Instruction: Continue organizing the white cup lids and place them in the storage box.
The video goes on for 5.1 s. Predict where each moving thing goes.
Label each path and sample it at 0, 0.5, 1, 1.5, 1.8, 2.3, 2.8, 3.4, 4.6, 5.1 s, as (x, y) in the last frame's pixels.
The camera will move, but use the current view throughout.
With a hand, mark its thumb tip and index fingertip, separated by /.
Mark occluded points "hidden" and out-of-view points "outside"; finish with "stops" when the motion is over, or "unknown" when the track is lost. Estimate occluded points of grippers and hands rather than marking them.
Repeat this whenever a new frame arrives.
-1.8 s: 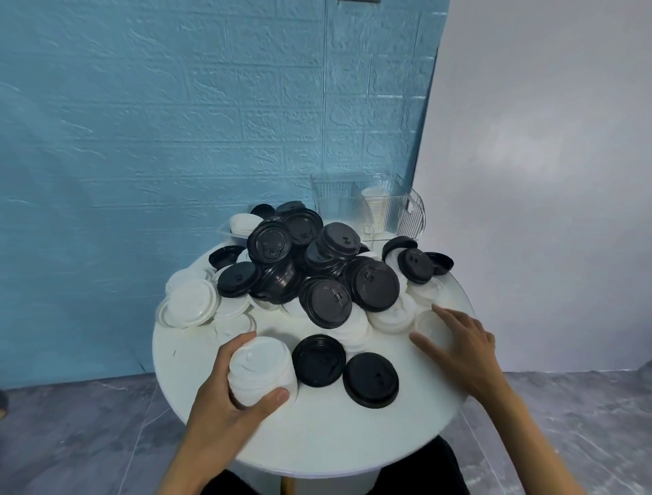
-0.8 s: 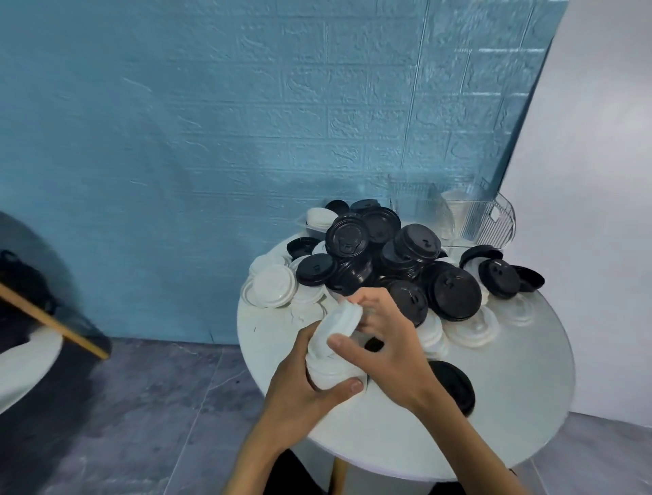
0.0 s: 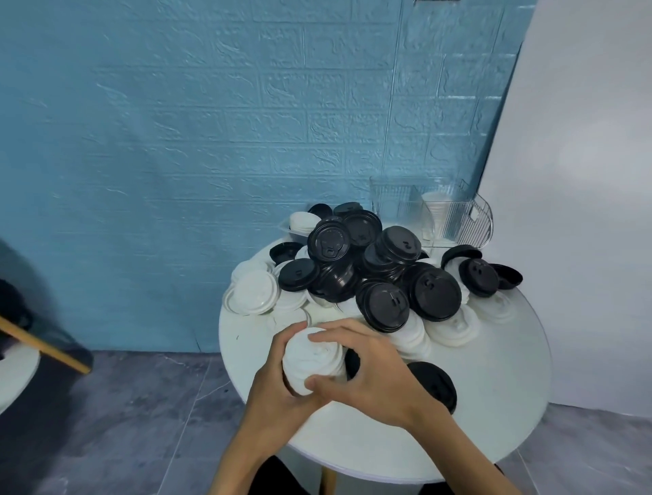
stack of white cup lids: (312, 365) (306, 361) (306, 359) (305, 358) (304, 359) (303, 367) (298, 358) (306, 359) (306, 356) (293, 358)
white cup lid: (254, 290) (254, 290) (245, 294) (253, 297) (268, 285) (302, 313) (298, 348) hidden hidden hidden
white cup lid: hidden hidden hidden hidden (237, 299) (237, 299) (237, 299) (237, 299) (298, 293) (288, 342)
left hand: (343, 391)/(303, 322) (334, 378)/(303, 331) (333, 380)/(298, 331) (332, 381)/(297, 331) (332, 382)/(298, 331) (333, 377)/(292, 323) (330, 384)/(278, 315) (334, 382)/(292, 327) (328, 375)/(292, 327) (321, 369)/(286, 322)
right hand: (307, 385)/(309, 339) (304, 353)/(302, 323) (243, 316)/(234, 270) (254, 323)/(239, 277) (259, 319)/(251, 267) (286, 354)/(274, 289) (283, 382)/(276, 325) (280, 356)/(279, 291) (294, 318)/(290, 272) (277, 360)/(272, 312)

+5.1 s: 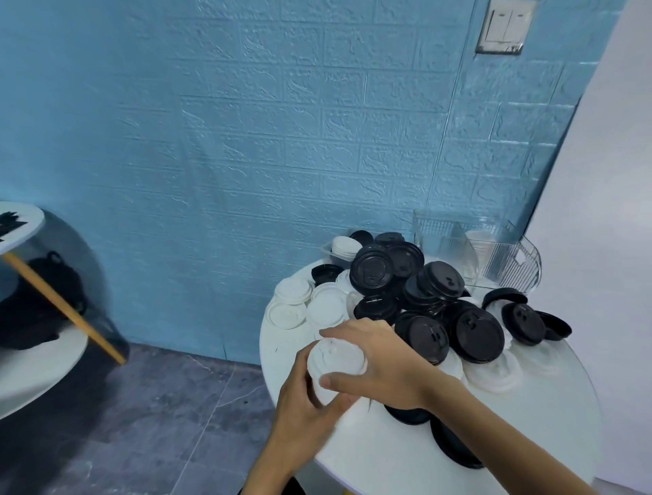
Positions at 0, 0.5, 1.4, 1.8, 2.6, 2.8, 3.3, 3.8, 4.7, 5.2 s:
stack of white cup lids: (334, 378) (336, 378) (342, 372) (342, 372) (342, 381) (342, 379) (346, 374) (346, 376) (342, 382) (346, 384)
white cup lid: (292, 290) (292, 290) (286, 290) (294, 267) (347, 365) (347, 365) hidden hidden hidden hidden
white cup lid: (328, 306) (328, 306) (328, 306) (328, 306) (328, 306) (328, 306) (320, 309) (326, 282) (347, 369) (348, 364)
left hand: (361, 393)/(331, 342) (364, 389)/(330, 335) (362, 397)/(330, 340) (362, 398)/(328, 338) (368, 405)/(327, 335) (366, 404)/(332, 342) (366, 403)/(330, 338) (366, 403)/(334, 341) (368, 411)/(335, 349) unknown
right hand: (321, 377)/(318, 330) (336, 373)/(329, 335) (277, 299)/(280, 274) (283, 279)/(287, 252) (332, 393)/(323, 336) (333, 398)/(326, 345) (311, 334)/(302, 289) (313, 301)/(314, 260) (334, 399)/(328, 352) (331, 394)/(325, 332)

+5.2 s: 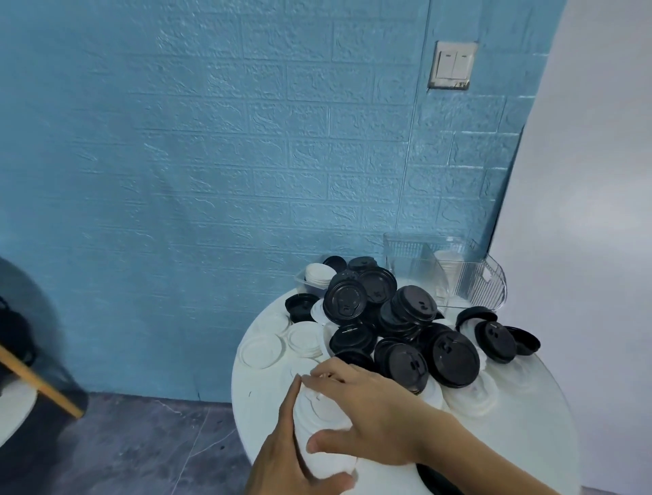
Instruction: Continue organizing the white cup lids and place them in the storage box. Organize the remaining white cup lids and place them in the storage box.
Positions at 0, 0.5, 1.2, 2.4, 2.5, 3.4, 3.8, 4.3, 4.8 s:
stack of white cup lids: (323, 429) (323, 408) (339, 366) (468, 215) (462, 223) (455, 238) stops
right hand: (307, 444)/(299, 372) (313, 429)/(309, 364) (339, 347)/(330, 325) (465, 199)/(467, 194) (460, 209)/(462, 204) (453, 227)/(454, 222) (451, 232)/(453, 228) (465, 220)/(464, 214) (427, 259)/(420, 249)

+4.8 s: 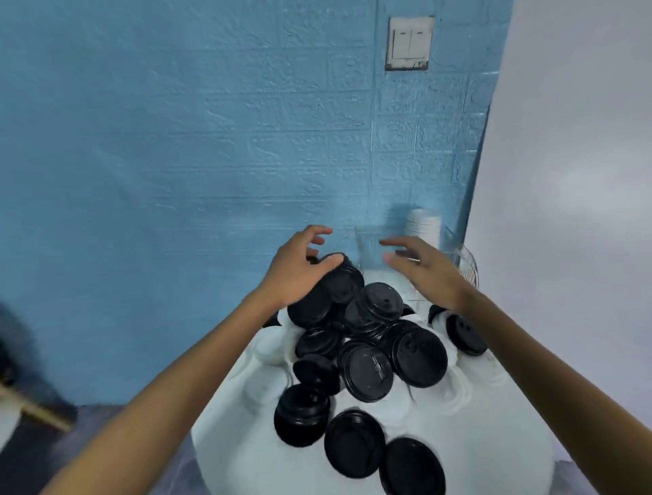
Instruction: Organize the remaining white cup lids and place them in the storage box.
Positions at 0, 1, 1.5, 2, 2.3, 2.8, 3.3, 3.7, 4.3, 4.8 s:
short stack of white cup lids: (265, 387) (267, 391) (246, 476) outside outside outside outside outside outside outside
white cup lid: hidden (390, 406) (390, 406) (390, 406) (390, 406) (390, 406) (390, 407) (411, 431) outside outside
black cup lid: (412, 467) (412, 467) (403, 473) (375, 474) (341, 457) (340, 452) (340, 452) (340, 452) hidden hidden
left hand: (341, 259)/(333, 234) (276, 407)/(274, 375) outside/(258, 467) outside outside outside outside outside outside/(353, 485) outside
right hand: (384, 256)/(379, 245) (298, 451)/(294, 424) (371, 477)/(372, 441) (358, 493)/(352, 454) (321, 473)/(320, 433) (385, 420)/(399, 393) (367, 417)/(390, 380) (396, 461)/(415, 417) outside outside

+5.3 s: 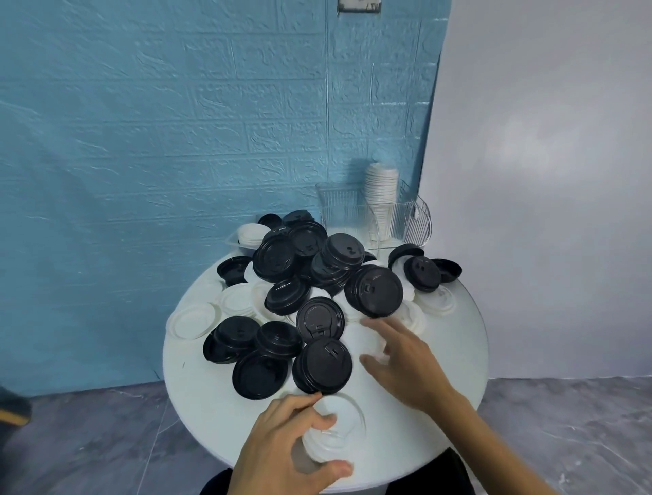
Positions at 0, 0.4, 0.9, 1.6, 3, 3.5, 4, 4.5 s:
short stack of white cup lids: (333, 431) (333, 429) (350, 418) (356, 414) (351, 417) (351, 413) stops
white cup lid: (365, 340) (371, 358) (355, 405) hidden hidden hidden hidden hidden
white cup lid: (410, 319) (410, 319) (410, 319) (410, 319) (352, 407) (351, 407) hidden hidden
left hand: (357, 486)/(345, 435) (355, 479)/(341, 437) (382, 459)/(344, 379) (374, 457)/(351, 366) (376, 470)/(348, 374) (368, 461)/(362, 394) (373, 463)/(356, 381) (366, 462)/(357, 386)
right hand: (361, 355)/(360, 319) (358, 375)/(366, 345) (356, 441)/(354, 396) (404, 348)/(408, 331) (356, 446)/(350, 385) (370, 439)/(356, 380) (393, 285)/(406, 274) (377, 292)/(391, 286)

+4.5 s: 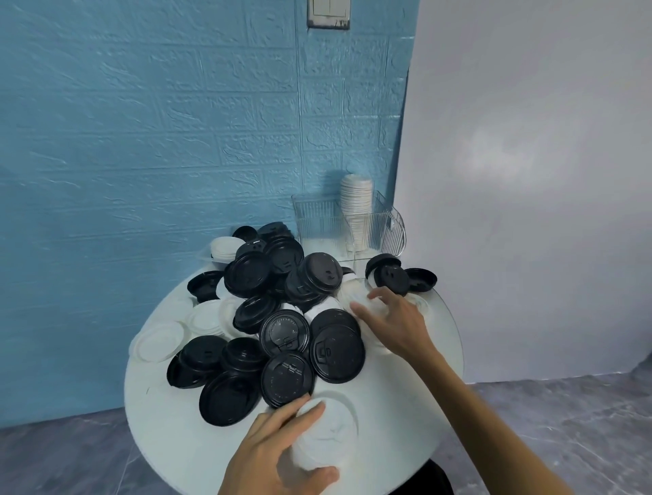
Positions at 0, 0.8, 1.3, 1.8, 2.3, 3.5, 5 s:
white cup lid: (365, 305) (323, 428) hidden hidden hidden hidden hidden
white cup lid: (382, 332) (382, 332) (381, 333) (393, 347) (318, 426) hidden hidden
black cup lid: (337, 353) (337, 353) (337, 353) (337, 353) (337, 353) (356, 366) (361, 364)
small stack of black cup lids: hidden (310, 308) (310, 308) (310, 308) (310, 308) (310, 308) (303, 342)
left hand: (340, 489)/(331, 407) (347, 486)/(321, 394) (345, 486)/(322, 396) (340, 487)/(320, 399) outside/(308, 389) (345, 487)/(306, 387) (342, 485)/(313, 388)
right hand: (352, 305)/(367, 298) (317, 458)/(316, 417) (381, 349)/(379, 327) (375, 372)/(389, 327) (311, 452)/(305, 405) (347, 377)/(351, 338) (330, 371)/(330, 330)

